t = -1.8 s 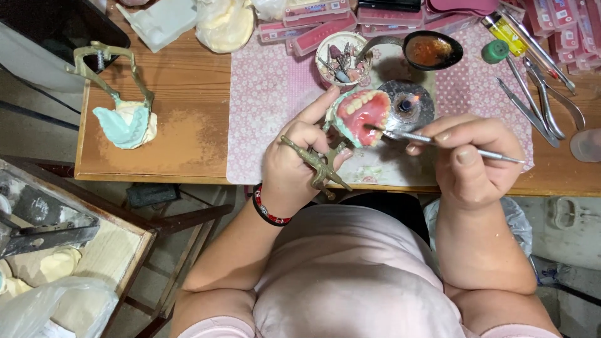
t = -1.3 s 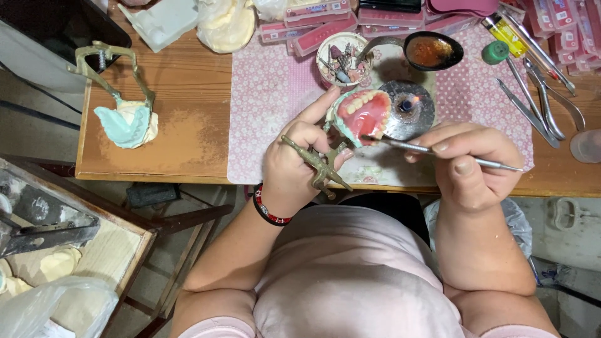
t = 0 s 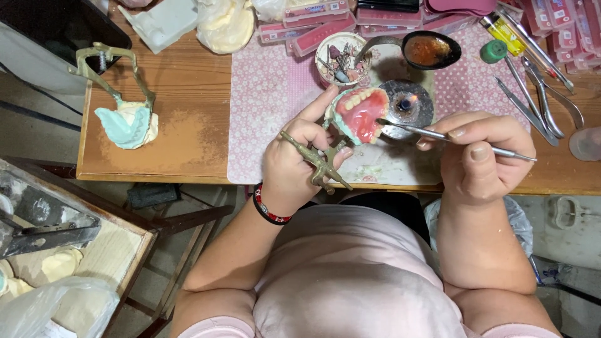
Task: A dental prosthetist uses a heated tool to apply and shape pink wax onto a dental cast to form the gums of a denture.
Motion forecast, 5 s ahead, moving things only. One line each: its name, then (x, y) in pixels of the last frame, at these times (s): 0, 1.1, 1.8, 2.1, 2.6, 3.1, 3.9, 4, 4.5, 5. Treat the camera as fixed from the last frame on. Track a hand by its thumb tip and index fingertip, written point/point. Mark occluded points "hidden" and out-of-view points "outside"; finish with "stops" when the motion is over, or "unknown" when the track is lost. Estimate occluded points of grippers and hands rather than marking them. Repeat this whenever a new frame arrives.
metal wax spatula: (457, 140) (481, 111) (432, 138) (438, 144) (437, 148) (436, 139) (502, 76) (501, 75) (434, 128) (430, 132)
right hand: (473, 144)/(457, 137) (502, 108)/(479, 104) (451, 137)/(433, 133) (455, 144)/(439, 141) (452, 149)/(437, 144) (453, 140)/(438, 135) (521, 64)/(502, 67) (527, 66)/(507, 70) (456, 123)/(438, 122) (449, 129)/(435, 125)

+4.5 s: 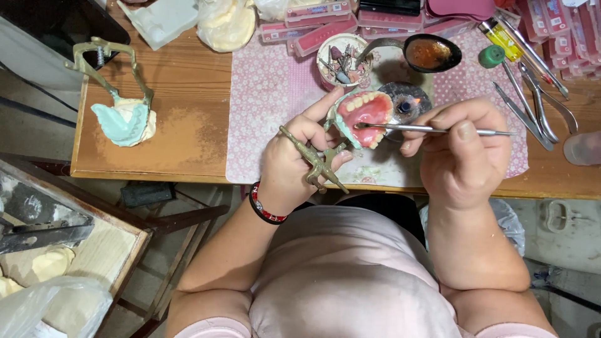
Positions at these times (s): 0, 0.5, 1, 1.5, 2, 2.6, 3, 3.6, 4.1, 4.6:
metal wax spatula: (436, 130) (432, 133) (436, 129) (436, 129) (444, 125) (452, 133) (447, 134) (438, 152) (441, 154) (499, 81)
right hand: (457, 125)/(439, 124) (451, 131)/(436, 127) (457, 126)/(443, 124) (454, 126)/(442, 124) (463, 121)/(448, 119) (471, 128)/(454, 126) (468, 130)/(450, 128) (459, 153)/(440, 150) (460, 157)/(442, 151) (521, 72)/(502, 74)

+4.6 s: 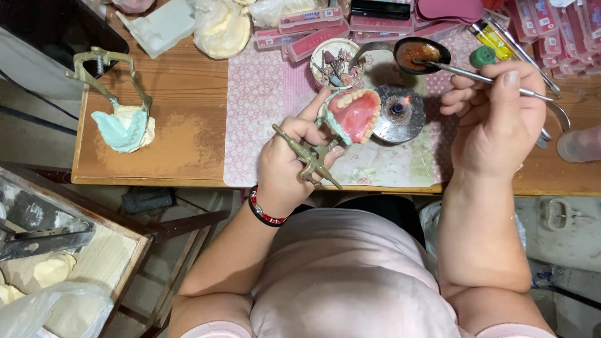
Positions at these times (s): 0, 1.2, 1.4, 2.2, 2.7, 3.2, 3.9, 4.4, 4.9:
metal wax spatula: (488, 81) (423, 140) (428, 144) (435, 141) (440, 132) (446, 137) (447, 129) (492, 101) (470, 105)
left hand: (341, 150)/(313, 146) (340, 149)/(313, 141) (341, 150)/(312, 141) (341, 150)/(313, 139) (341, 150)/(312, 138) (341, 148)/(313, 138) (341, 150)/(313, 140) (341, 151)/(314, 137) (338, 150)/(314, 128)
right hand: (509, 71)/(491, 74) (442, 139)/(428, 135) (449, 143)/(434, 140) (459, 141)/(443, 137) (463, 130)/(444, 128) (463, 138)/(450, 134) (466, 127)/(451, 123) (527, 94)/(500, 96) (492, 91)/(471, 100)

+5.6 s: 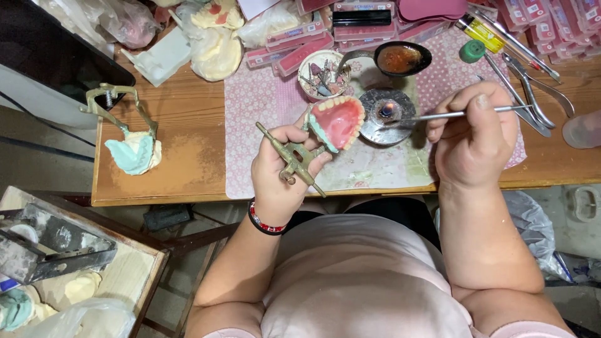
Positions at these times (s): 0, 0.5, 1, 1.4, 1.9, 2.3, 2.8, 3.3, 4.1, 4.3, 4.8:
pink wax denture cast on brass articulator arm: (323, 132) (323, 133) (323, 132) (336, 139) (351, 151) (354, 156) (354, 159) stops
metal wax spatula: (458, 115) (469, 126) (468, 130) (467, 77) (480, 98) (443, 136) (436, 142) (440, 155) (433, 146) (435, 147) (440, 145)
left hand: (328, 159)/(303, 139) (326, 159)/(299, 131) (322, 160)/(299, 126) (333, 169)/(315, 122) (342, 182)/(331, 141) (340, 181)/(333, 145) (341, 184)/(333, 148) (345, 187)/(334, 148) stops
right hand: (474, 98)/(457, 107) (494, 109)/(472, 118) (491, 112)/(470, 121) (485, 65)/(475, 69) (506, 84)/(485, 91) (460, 129)/(446, 128) (449, 140)/(438, 133) (453, 153)/(437, 144) (451, 141)/(441, 139) (453, 142)/(441, 141) (459, 138)/(446, 138)

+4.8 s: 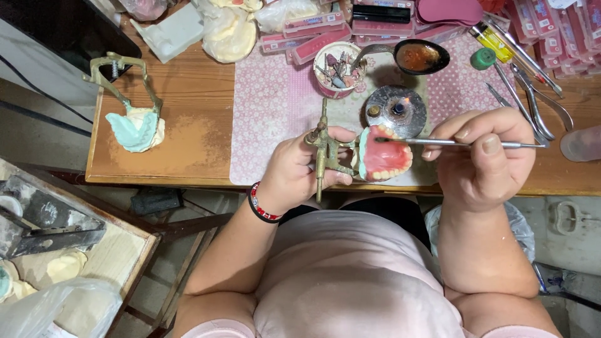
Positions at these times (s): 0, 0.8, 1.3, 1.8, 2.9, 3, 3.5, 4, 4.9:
pink wax denture cast on brass articulator arm: (366, 153) (366, 153) (365, 151) (343, 127) stops
metal wax spatula: (460, 144) (459, 141) (477, 137) (502, 96) (497, 104) (478, 131) (427, 166) (430, 165) (441, 157)
left hand: (354, 181)/(350, 141) (353, 181)/(349, 141) (351, 179)/(346, 138) (340, 159)/(327, 124) (346, 151)/(323, 123) (347, 151)/(323, 123) (343, 150)/(324, 124) stops
right hand: (482, 137)/(466, 137) (482, 139)/(464, 137) (513, 129)/(489, 133) (527, 84)/(500, 91) (516, 96)/(495, 96) (497, 126)/(476, 123) (442, 177)/(434, 165) (445, 178)/(436, 165) (465, 167)/(449, 155)

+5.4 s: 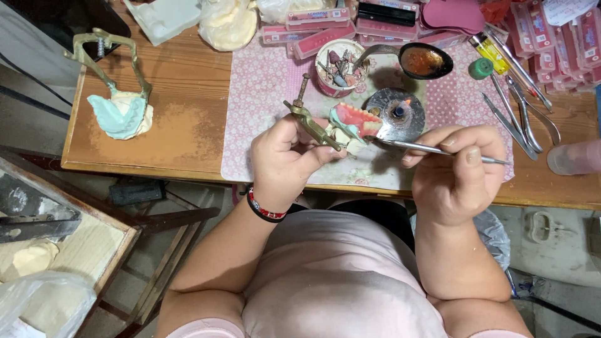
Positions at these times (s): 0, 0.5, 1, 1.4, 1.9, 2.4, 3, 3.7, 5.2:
pink wax denture cast on brass articulator arm: (344, 128) (343, 128) (342, 127) (341, 127) (342, 127) (342, 127) (342, 128) (323, 128) (350, 135)
metal wax spatula: (438, 151) (437, 139) (434, 135) (430, 138) (426, 136) (436, 144) (435, 135) (464, 116) (464, 136)
left hand: (337, 148)/(323, 126) (338, 148)/(322, 127) (339, 150)/(321, 126) (334, 146)/(320, 122) (337, 144)/(324, 121) (338, 147)/(321, 126) (335, 146)/(321, 126) (297, 134)/(301, 115) (337, 154)/(336, 118)
right hand: (467, 149)/(451, 147) (469, 134)/(452, 136) (463, 127)/(447, 132) (465, 130)/(449, 128) (461, 130)/(443, 130) (466, 141)/(452, 140) (464, 130)/(449, 128) (490, 107)/(468, 111) (499, 120)/(473, 131)

